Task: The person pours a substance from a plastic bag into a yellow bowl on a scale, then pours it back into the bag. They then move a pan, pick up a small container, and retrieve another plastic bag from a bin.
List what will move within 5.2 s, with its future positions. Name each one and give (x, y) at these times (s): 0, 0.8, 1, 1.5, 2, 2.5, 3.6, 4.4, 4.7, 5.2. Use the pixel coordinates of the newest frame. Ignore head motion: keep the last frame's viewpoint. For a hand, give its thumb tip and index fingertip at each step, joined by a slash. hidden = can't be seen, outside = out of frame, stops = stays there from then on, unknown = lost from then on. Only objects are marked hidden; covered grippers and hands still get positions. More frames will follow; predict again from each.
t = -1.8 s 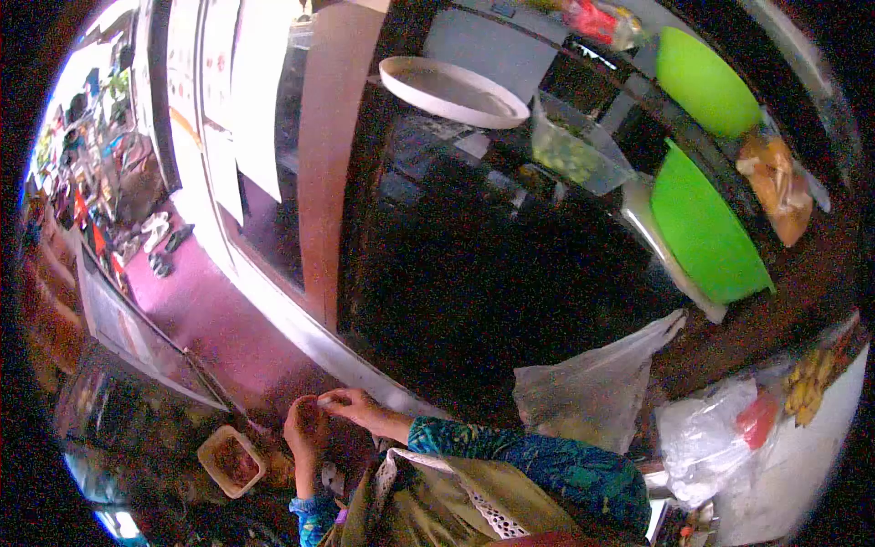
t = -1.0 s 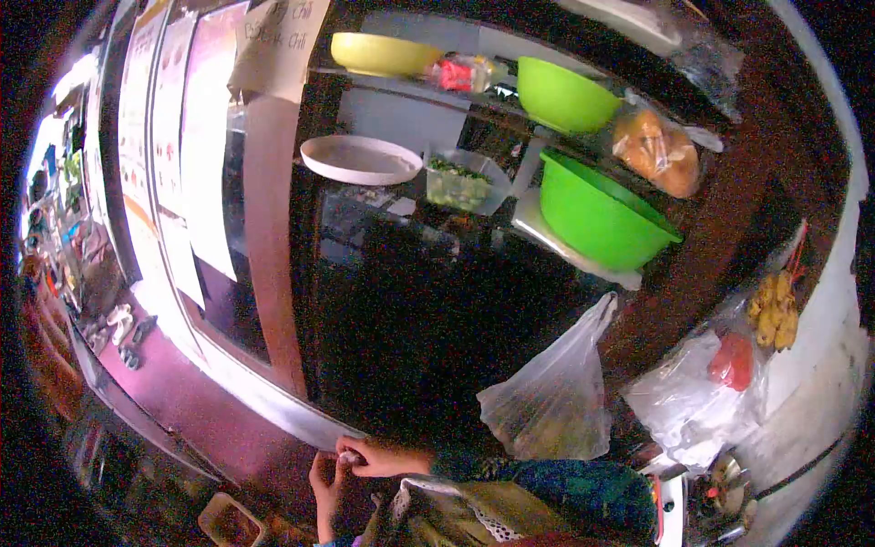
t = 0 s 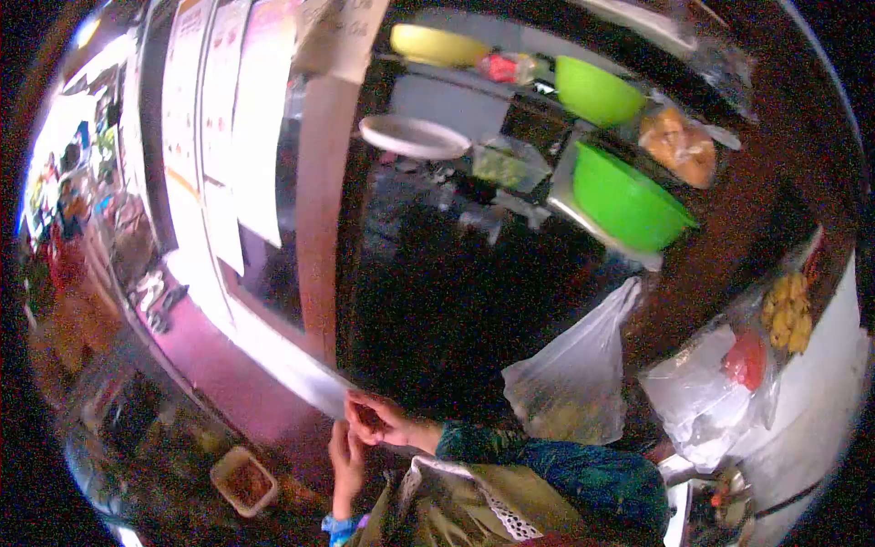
small white scrap: hidden (325, 433) (338, 426) (330, 445) (333, 480) (337, 513) outside outside hidden hidden
left hand: (338, 430)/(332, 416) (326, 436)/(323, 439) (326, 438)/(326, 441) (336, 448)/(335, 451) (333, 479)/(330, 485) (334, 519)/(326, 518) outside outside outside outside
right hand: (355, 392)/(356, 413) (335, 435)/(324, 429) (337, 424)/(336, 419) (340, 446)/(327, 437) (349, 427)/(347, 433) (334, 511)/(324, 505) outside outside outside outside

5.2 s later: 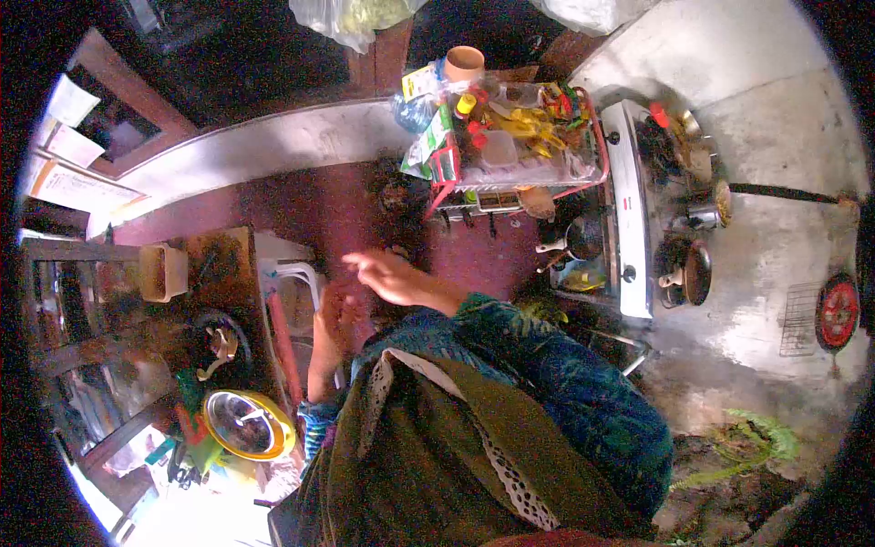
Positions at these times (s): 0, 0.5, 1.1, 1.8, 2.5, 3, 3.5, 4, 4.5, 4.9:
small white scrap: hidden hidden hidden hidden hidden hidden (304, 378) (271, 467) hidden hidden
left hand: (352, 302)/(347, 288) (300, 311)/(316, 282) (270, 341)/(279, 324) (286, 367)/(289, 345) (304, 352)/(307, 333) (311, 351)/(317, 341) (297, 383)/(300, 372) (267, 469)/(268, 464) (260, 444)/(273, 449) (258, 444)/(267, 443)
right hand: (356, 271)/(347, 254) (297, 282)/(312, 309) (268, 338)/(280, 341) (318, 370)/(300, 372) (288, 334)/(299, 347) (307, 364)/(286, 360) (304, 366)/(301, 369) (291, 372)/(294, 374) (292, 386)/(296, 387) (293, 387)/(296, 389)

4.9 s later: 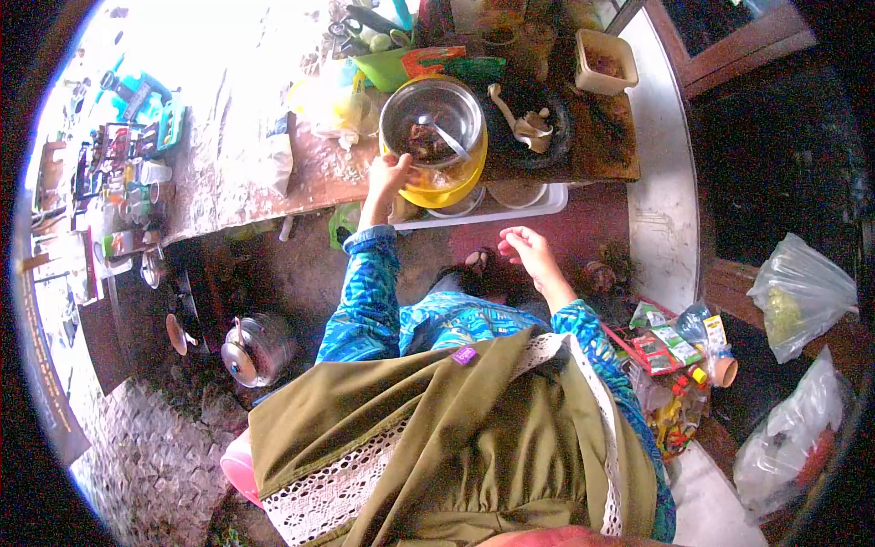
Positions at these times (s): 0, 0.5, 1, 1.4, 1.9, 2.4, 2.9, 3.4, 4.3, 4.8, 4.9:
yellow plastic bowl: (436, 157) (436, 157) (437, 149) (452, 176) (531, 223) (563, 251) (567, 240) (629, 213) (633, 119) (625, 110) (622, 112)
steel bowl with spoon: (432, 130) (359, 166) (339, 170) stops
clear plastic bag: hidden (448, 168) (448, 168) (448, 168) (513, 251) (564, 242) (557, 261) (595, 243) (598, 160) (622, 118) (627, 117)
left hand: (411, 154)/(409, 165) (327, 199)/(334, 193) (330, 203)/(332, 200) (410, 221)/(424, 222) (484, 262)/(488, 246) (513, 276)/(520, 260) (519, 274)/(520, 247) (587, 257)/(572, 217) (603, 172)/(572, 124) (598, 162)/(574, 135) (597, 165)/(573, 140)
right hand: (510, 231)/(503, 231) (482, 189)/(483, 188) (469, 178)/(475, 178) (494, 214)/(499, 208) (517, 262)/(520, 239) (581, 243)/(582, 240) (576, 248)/(567, 256) (580, 249)/(591, 217) (583, 159)/(570, 141) (643, 100)/(616, 107) (648, 96)/(624, 105)

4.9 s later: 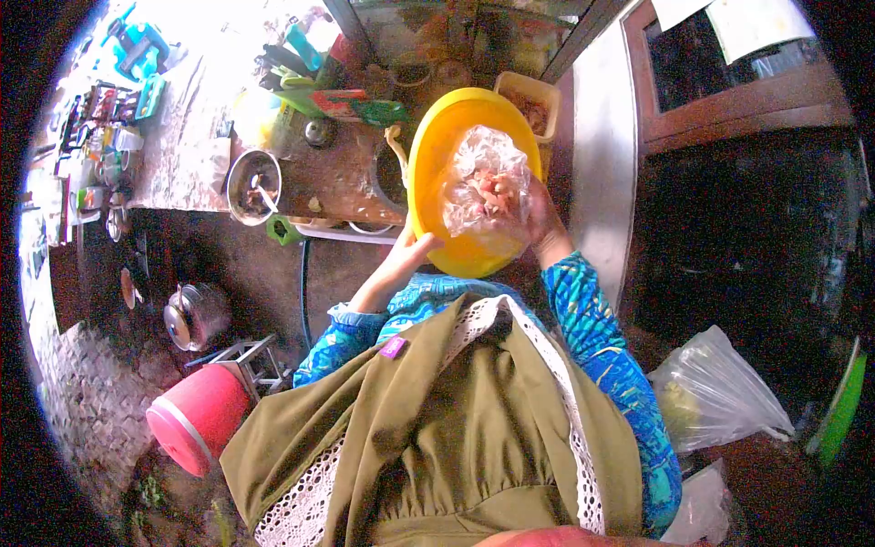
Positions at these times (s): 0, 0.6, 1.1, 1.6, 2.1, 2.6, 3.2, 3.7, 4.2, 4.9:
yellow plastic bowl: (473, 181) (416, 197) (415, 205) (417, 194) (405, 207) (295, 325) (297, 360) (291, 351) (268, 371) (245, 377)
clear plastic bag: (487, 185) (520, 111) (517, 115) (512, 116) (489, 124) hidden hidden hidden hidden hidden
left hand: (437, 233)/(432, 200) (401, 258)/(398, 234) (403, 264)/(399, 244) (405, 256)/(402, 237) (387, 263)/(398, 248) (289, 372)/(304, 352) (308, 388)/(311, 376) (293, 375)/(303, 369) (277, 392)/(274, 389) (256, 400)/(250, 393)
right hand: (521, 162)/(482, 172) (541, 90)/(536, 84) (514, 103)/(511, 92) (510, 101)/(514, 88) (480, 90)/(482, 84) (303, 272)/(302, 263) (296, 312)/(299, 305) (286, 292)/(290, 291) (277, 353)/(271, 354) (254, 371)/(251, 370)

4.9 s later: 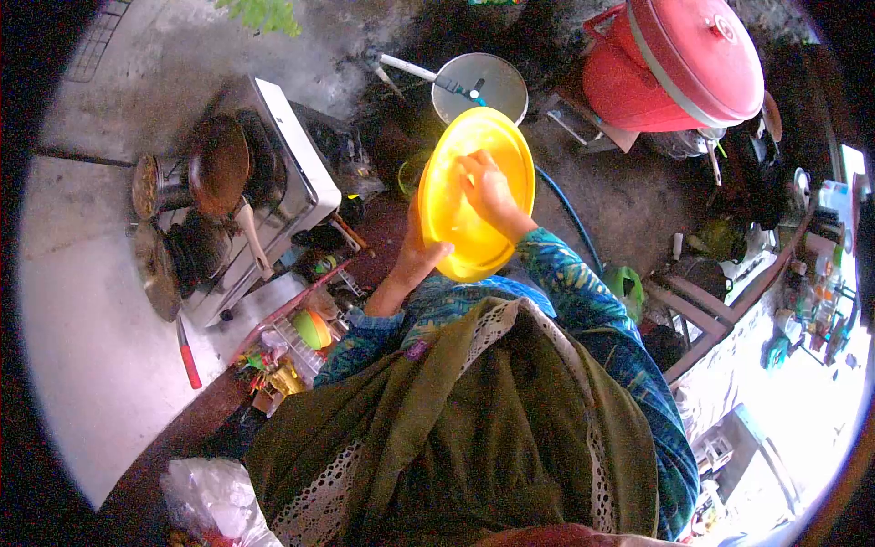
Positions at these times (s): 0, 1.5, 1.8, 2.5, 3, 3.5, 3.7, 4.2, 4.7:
yellow plastic bowl: (476, 196) (484, 216) (485, 214) (492, 200) (494, 207) (507, 216) (515, 225) (552, 244) (602, 269)
left hand: (449, 241)/(428, 188) (443, 257)/(425, 202) (445, 260)/(428, 201) (443, 260)/(430, 203) (445, 264)/(424, 202) (458, 264)/(439, 198) (465, 270)/(446, 201) (508, 279)/(493, 214) (563, 285)/(562, 258)
right hand: (463, 174)/(459, 159) (485, 216)/(486, 205) (476, 230)/(480, 228) (484, 185)/(479, 167) (481, 238)/(477, 228) (500, 216)/(496, 211) (507, 239)/(504, 236) (513, 254)/(512, 250) (646, 324)/(640, 317)

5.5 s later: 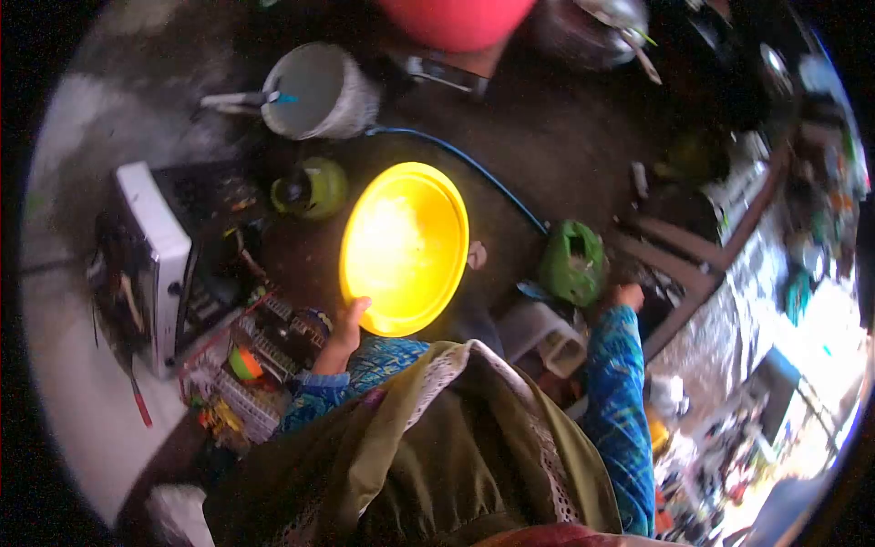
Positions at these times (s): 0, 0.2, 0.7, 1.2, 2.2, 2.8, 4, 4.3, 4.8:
yellow plastic bowl: (405, 249) (376, 244) (299, 242) (252, 245) (248, 238) (240, 230) (238, 233) (244, 236) (232, 235)
blue tap handle: (284, 97) (284, 97) (284, 97) (278, 92) (310, 89) (310, 89) (310, 89) (285, 89) (276, 86)
left hand: (363, 297)/(366, 283) (344, 290)/(347, 276) (280, 287)/(284, 274) (239, 290)/(242, 280) (231, 282)/(241, 275) (222, 271)/(231, 265) (226, 279)/(227, 269) (228, 282)/(237, 273) (220, 278)/(223, 268)
right hand: (618, 278)/(623, 285) (608, 276)/(616, 281) (534, 186)/(539, 170) (271, 98)/(260, 85) (307, 100)/(312, 98) (309, 95)/(318, 97) (334, 90)/(338, 89) (280, 74)/(297, 81) (261, 80)/(280, 78)

